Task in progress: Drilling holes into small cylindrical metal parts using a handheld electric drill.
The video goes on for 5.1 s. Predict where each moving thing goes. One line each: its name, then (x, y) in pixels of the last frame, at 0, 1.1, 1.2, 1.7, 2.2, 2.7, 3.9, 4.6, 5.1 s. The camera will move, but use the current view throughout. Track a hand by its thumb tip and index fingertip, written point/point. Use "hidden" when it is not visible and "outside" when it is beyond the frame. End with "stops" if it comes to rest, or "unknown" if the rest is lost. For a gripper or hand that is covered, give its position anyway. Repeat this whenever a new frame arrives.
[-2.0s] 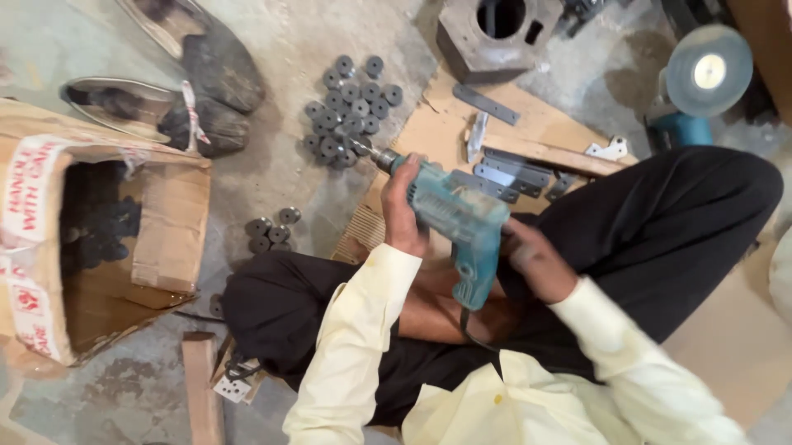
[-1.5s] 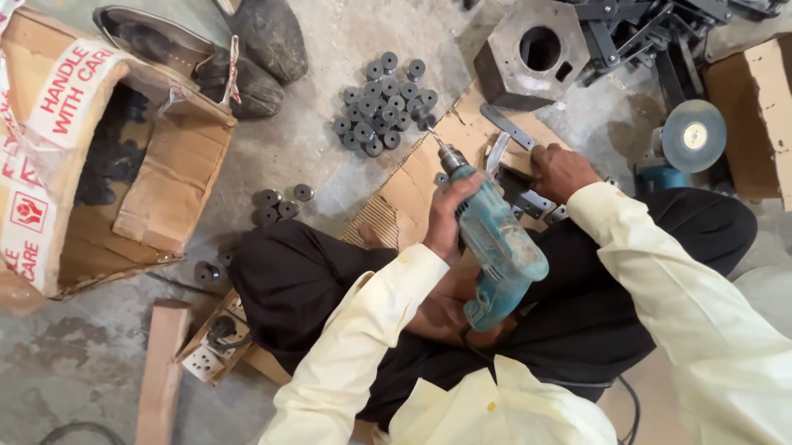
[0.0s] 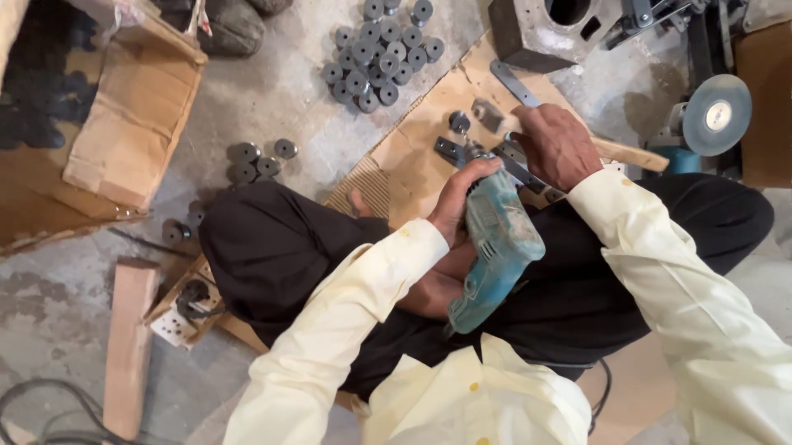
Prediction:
teal electric drill: (499, 232) (514, 225) (518, 220) (557, 159) (562, 155) (542, 149) (534, 143) (504, 153) (514, 148)
wooden-handled hammer: (563, 140) (596, 139) (594, 142) (565, 125) stops
small cylindrical metal part: (459, 122) (509, 131) (509, 131) (498, 129) (489, 128) hidden hidden hidden hidden
small cylindrical metal part: hidden hidden hidden hidden hidden hidden hidden (313, 51) (352, 40)
left hand: (495, 156)/(507, 168) (497, 156)/(508, 164) (497, 152)/(503, 158) (544, 134)/(534, 104) (498, 133)/(485, 122) (153, 137)/(120, 110) outside (290, 14)/outside outside/(340, 12)
right hand: (517, 138)/(517, 115) (551, 139)/(561, 108) (560, 134)/(570, 104) (569, 213)/(541, 188) (568, 208)/(544, 186) (551, 201)/(527, 197) (550, 199)/(520, 186) (529, 195)/(492, 185) (540, 188)/(500, 177)

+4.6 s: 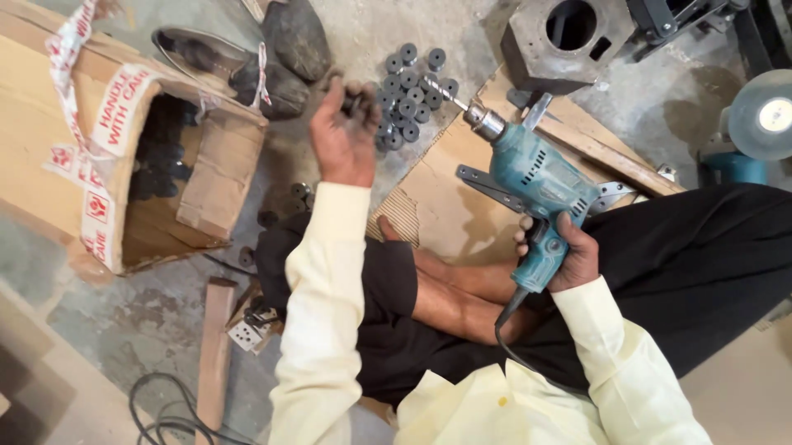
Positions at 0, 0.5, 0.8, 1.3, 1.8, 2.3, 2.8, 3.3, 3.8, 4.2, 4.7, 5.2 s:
teal electric drill: (542, 176) (552, 170) (549, 170) (546, 176) (541, 178) (532, 182) (525, 183) (522, 182) (525, 183) (522, 183) (515, 187) (516, 186)
small cylindrical metal part: (355, 105) (389, 93) (381, 100) (377, 100) (383, 99) (404, 110) (419, 117) (432, 125) (421, 120) (415, 121) (427, 126) (414, 117)
left hand: (336, 82)/(340, 70) (376, 58)/(379, 73) (364, 63)/(364, 69) (360, 63)/(362, 70) (361, 60)/(363, 78) (385, 69)/(382, 97) (420, 79)/(405, 76) (443, 95)/(428, 92) (425, 84)/(414, 83) (418, 84)/(410, 84) (438, 96)/(428, 93) (422, 86)/(412, 80)
right hand: (569, 216)/(533, 207) (580, 208)/(541, 198) (578, 211)/(541, 201) (575, 215)/(539, 203) (566, 217)/(532, 207) (554, 217)/(525, 206) (545, 222)/(520, 214) (543, 220)/(516, 213) (542, 221)/(523, 215) (540, 220)/(521, 210) (535, 218)/(512, 213) (541, 219)/(514, 217)

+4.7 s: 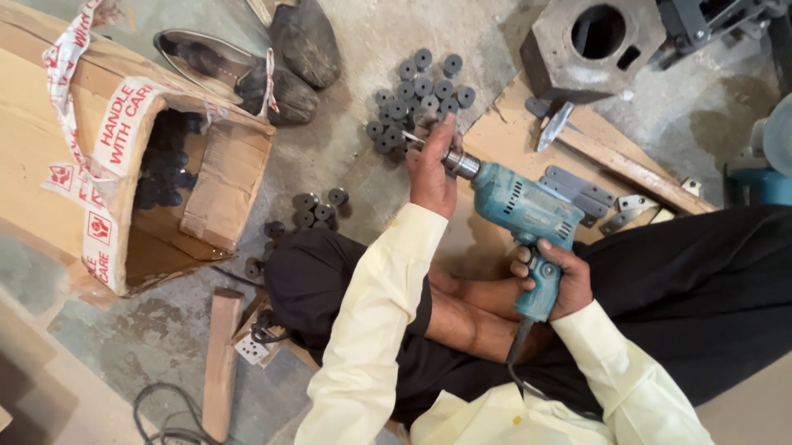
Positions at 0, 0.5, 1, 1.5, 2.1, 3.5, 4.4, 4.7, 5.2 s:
teal electric drill: (526, 210) (527, 209) (535, 206) (554, 207) (555, 203) (546, 212) (535, 213) stops
small cylindrical metal part: (434, 150) (421, 142) (353, 104) hidden hidden hidden hidden hidden hidden
small cylindrical metal part: hidden hidden hidden hidden hidden (377, 135) (404, 141) (435, 152) (443, 153)
left hand: (445, 120)/(436, 116) (429, 111)/(419, 104) (337, 74)/(330, 61) (429, 107)/(421, 78) (182, 177)/(160, 178) (358, 114)/(364, 113) (385, 107)/(384, 128) (426, 117)/(418, 119) (439, 123)/(430, 108)
right hand: (547, 243)/(523, 236) (553, 243)/(525, 240) (557, 249)/(531, 240) (576, 251)/(554, 252) (578, 254)/(555, 250) (576, 256)/(541, 248) (552, 258)/(528, 242) (552, 253)/(530, 239) (550, 251)/(527, 241)

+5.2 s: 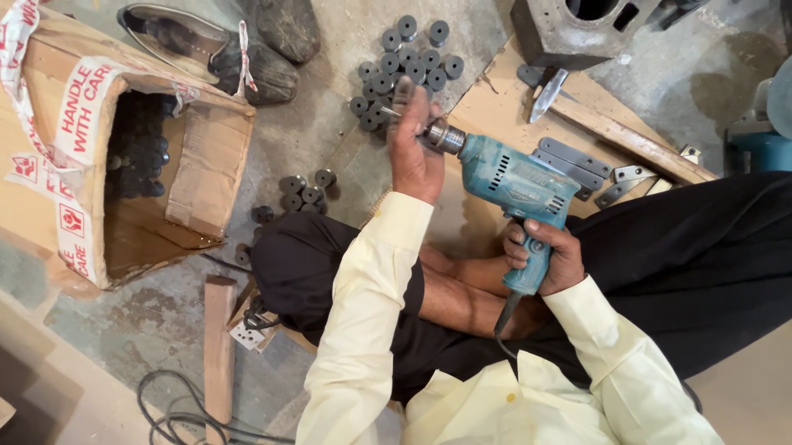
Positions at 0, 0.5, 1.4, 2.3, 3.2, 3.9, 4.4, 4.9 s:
teal electric drill: (517, 183) (518, 183) (513, 181) (515, 177) (542, 170) (537, 169) (532, 178) (518, 184)
small cylindrical metal part: (423, 127) (410, 127) (420, 126) (372, 97) hidden hidden hidden hidden
left hand: (416, 95)/(407, 79) (402, 92)/(396, 76) (418, 98)/(409, 78) (345, 70)/(335, 44) (354, 50)/(350, 30) (170, 167)/(150, 175) (134, 159)/(117, 155) (272, 124)/(282, 114)
right hand: (536, 224)/(514, 214) (538, 220)/(514, 213) (534, 218)/(509, 215) (539, 220)/(511, 212) (564, 217)/(541, 220) (560, 221)/(540, 220) (554, 227)/(532, 223) (538, 234)/(518, 226)

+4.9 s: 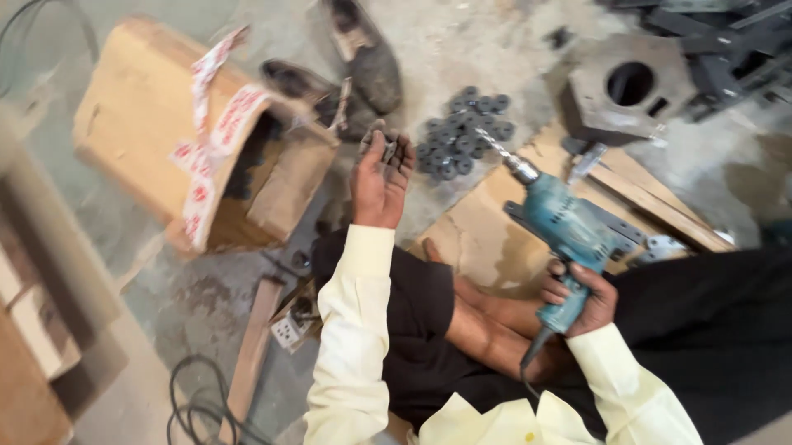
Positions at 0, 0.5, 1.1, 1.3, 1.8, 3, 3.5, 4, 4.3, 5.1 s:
teal electric drill: (566, 222) (560, 224) (557, 225) (556, 225) (552, 225) hidden (537, 228) (535, 229) (534, 227) (542, 218)
small cylindrical metal part: (390, 150) (437, 144) (446, 151) (451, 152) (455, 157) (450, 167) (450, 169) (450, 171) (448, 167) (449, 151)
left hand: (375, 139)/(383, 133) (425, 123)/(429, 121) (438, 121)/(435, 130) (447, 125)/(441, 128) (454, 129)/(446, 126) (450, 139)/(439, 147) (449, 137)/(436, 145) (449, 136)/(438, 145) (448, 133)/(438, 140) (457, 120)/(441, 125)
right hand: (580, 269)/(562, 262) (571, 266)/(551, 254) (567, 264)/(548, 252) (566, 263)/(547, 250) (566, 264)/(548, 257) unknown

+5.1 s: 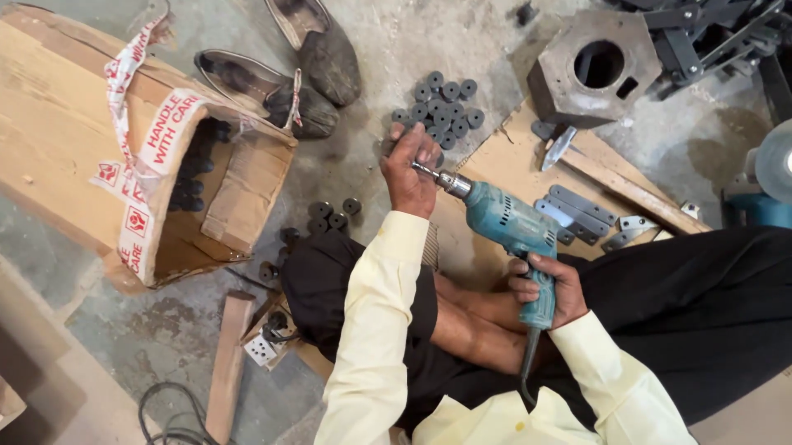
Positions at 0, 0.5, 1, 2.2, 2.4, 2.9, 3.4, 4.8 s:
teal electric drill: (511, 224) (510, 226) (510, 225) (515, 224) (515, 226) (522, 225) (519, 225) (550, 221)
small cylindrical metal part: (411, 162) (416, 165) (431, 167) (438, 167) (444, 171) (440, 162) (436, 165) hidden
left hand: (417, 129)/(400, 135) (422, 134)/(402, 140) (440, 138)/(419, 146) (448, 137)/(431, 142) (453, 142)/(435, 148) (441, 130)/(433, 138) (438, 128)/(433, 141) (472, 165)/(481, 150)
right hand: (538, 258)/(517, 253) (541, 259)/(518, 256) (539, 258)/(519, 256) (541, 259)/(526, 258) (540, 259)/(524, 257) (545, 260)/(527, 259) (548, 262)/(530, 262) (571, 268)/(553, 259)

